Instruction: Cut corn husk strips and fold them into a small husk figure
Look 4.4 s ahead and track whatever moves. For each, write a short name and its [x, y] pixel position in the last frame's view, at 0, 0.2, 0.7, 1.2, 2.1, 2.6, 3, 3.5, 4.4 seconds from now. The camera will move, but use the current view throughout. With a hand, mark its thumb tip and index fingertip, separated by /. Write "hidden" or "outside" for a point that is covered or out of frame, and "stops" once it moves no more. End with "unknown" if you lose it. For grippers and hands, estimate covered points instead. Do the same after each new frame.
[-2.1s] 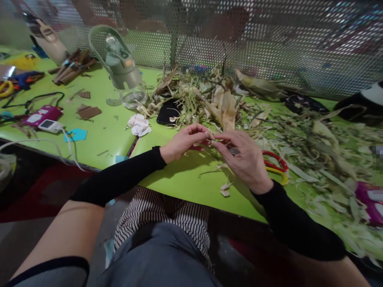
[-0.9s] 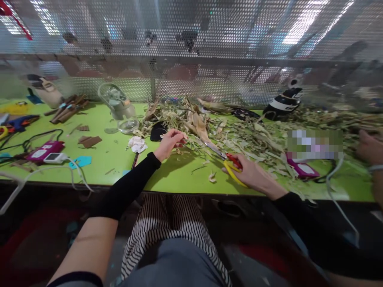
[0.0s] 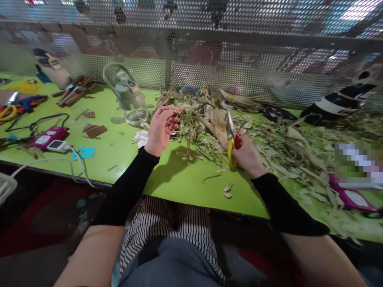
red and yellow scissors: [233, 137] [214, 137] [240, 134] [249, 132] [219, 144] [217, 148] [218, 148] [244, 135] [258, 153]
small corn husk figure: [181, 117] [183, 119] [193, 132] [199, 144] [194, 142] [195, 143] [195, 143] [193, 142] [208, 149]
left hand: [173, 106]/[171, 110] [178, 111]/[173, 113] [193, 123]/[186, 125] [202, 135]/[193, 135] [195, 131]/[193, 129] [197, 135]/[194, 131] [197, 135]/[194, 132] [197, 130]/[193, 130] [210, 146]/[205, 146]
right hand: [219, 143]/[231, 142] [208, 145]/[215, 137] [219, 142]/[226, 138] [221, 138]/[228, 140] [206, 148]/[220, 143] [203, 151]/[218, 152] [205, 150]/[221, 154] [239, 139]/[249, 146] [208, 149]/[207, 150]

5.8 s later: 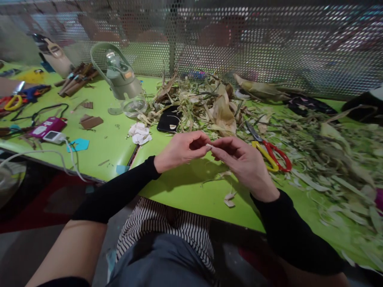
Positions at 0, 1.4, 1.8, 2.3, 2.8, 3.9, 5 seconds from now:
small corn husk figure: [209, 147] [214, 136] [221, 139] [219, 142] [217, 144] [217, 142] [222, 146]
left hand: [218, 149]/[208, 148] [210, 142]/[209, 137] [223, 145]/[217, 142] [225, 146]/[222, 136] [224, 146]/[219, 139] [221, 140]/[213, 138] [223, 156]/[218, 151]
right hand: [208, 147]/[210, 146] [231, 133]/[230, 131] [226, 139]/[224, 139] [223, 141]/[219, 142] [223, 145]/[217, 146] [216, 153]/[212, 144] [223, 145]/[228, 145]

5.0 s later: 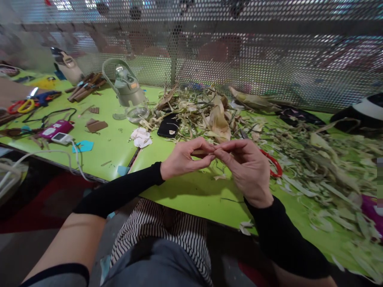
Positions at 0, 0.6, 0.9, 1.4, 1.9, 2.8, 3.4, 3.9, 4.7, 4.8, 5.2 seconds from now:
small corn husk figure: [215, 150] [211, 166] [209, 165] [210, 154] [209, 153] [209, 143] [210, 144] [210, 143] [210, 143] [211, 144] [204, 162]
left hand: [216, 159]/[212, 154] [210, 165]/[207, 161] [214, 160]/[210, 159] [212, 149]/[206, 148] [210, 150]/[207, 147] [211, 141]/[202, 141] [218, 145]/[205, 145] [216, 143]/[203, 145] [210, 146]/[204, 145] [208, 147]/[205, 146] [204, 159]/[201, 156]
right hand: [216, 149]/[220, 149] [207, 156]/[215, 152] [211, 154]/[220, 150] [209, 149]/[215, 147] [207, 151]/[210, 151] [207, 150]/[210, 148] [212, 148]/[211, 150] [212, 149]/[211, 148] [209, 147]/[213, 148] [209, 147]/[214, 144] [204, 154]/[205, 157]

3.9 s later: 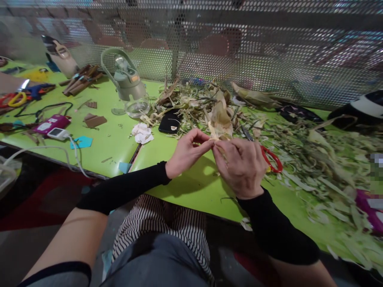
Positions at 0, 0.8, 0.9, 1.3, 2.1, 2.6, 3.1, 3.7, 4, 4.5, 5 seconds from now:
small corn husk figure: [214, 140] [213, 139] [215, 140] [207, 158] [216, 148] [218, 148] [216, 150] [211, 156] [210, 159] [211, 150] [214, 147]
left hand: [221, 139]/[206, 142] [214, 142]/[208, 141] [212, 143]/[208, 143] [207, 155]/[205, 152] [214, 152]/[215, 140] [227, 145]/[216, 146] [225, 147]/[213, 145] [221, 155]/[210, 152] [218, 164]/[209, 157] [221, 161]/[213, 138] [217, 157]/[212, 149]
right hand: [216, 145]/[214, 144] [212, 143]/[216, 145] [213, 143]/[218, 140] [207, 150]/[208, 153] [218, 138]/[221, 143] [220, 139]/[221, 144] [217, 144]/[216, 143] [216, 155]/[212, 152] [214, 161]/[216, 168] [217, 152]/[225, 165] [222, 151]/[219, 159]

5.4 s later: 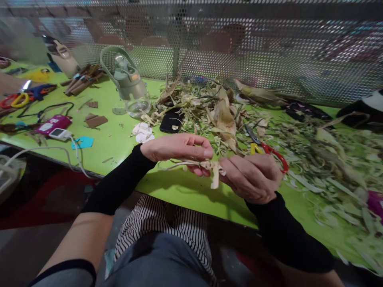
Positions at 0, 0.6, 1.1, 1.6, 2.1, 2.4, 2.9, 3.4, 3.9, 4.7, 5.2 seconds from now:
small corn husk figure: [212, 167] [208, 157] [209, 159] [208, 158] [206, 153] [206, 155] [209, 156] [212, 150] [208, 152] [212, 155] [213, 155]
left hand: [229, 158]/[211, 161] [218, 160]/[208, 152] [215, 166]/[211, 154] [214, 154]/[210, 151] [220, 151]/[208, 147] [218, 155]/[209, 151] [219, 156]/[210, 149] [221, 154]/[211, 150] [211, 161]/[208, 154] [225, 156]/[213, 151] [229, 154]/[213, 149]
right hand: [215, 163]/[213, 166] [212, 154]/[222, 166] [213, 155]/[224, 165] [213, 153]/[218, 165] [210, 152]/[211, 150] [213, 153]/[212, 153] [214, 153]/[217, 155] [216, 148]/[216, 146] [211, 154]/[209, 155] [214, 149]/[218, 146] [214, 148]/[221, 155]

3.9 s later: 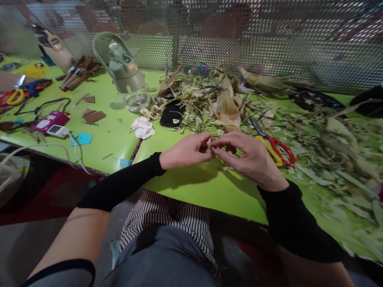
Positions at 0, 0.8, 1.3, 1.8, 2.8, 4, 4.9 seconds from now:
small corn husk figure: [211, 146] [215, 149] [216, 149] [217, 150] [223, 149] [224, 158] [214, 152]
left hand: [214, 155]/[211, 148] [229, 149]/[216, 144] [233, 148]/[216, 143] [233, 143]/[215, 142] [212, 148]/[213, 151] [211, 162]/[216, 162] [215, 154]/[211, 150]
right hand: [214, 148]/[211, 149] [218, 143]/[221, 139] [217, 142]/[225, 149] [221, 141]/[231, 148] [222, 146]/[221, 148] [223, 154]/[228, 160] [218, 156]/[215, 149]

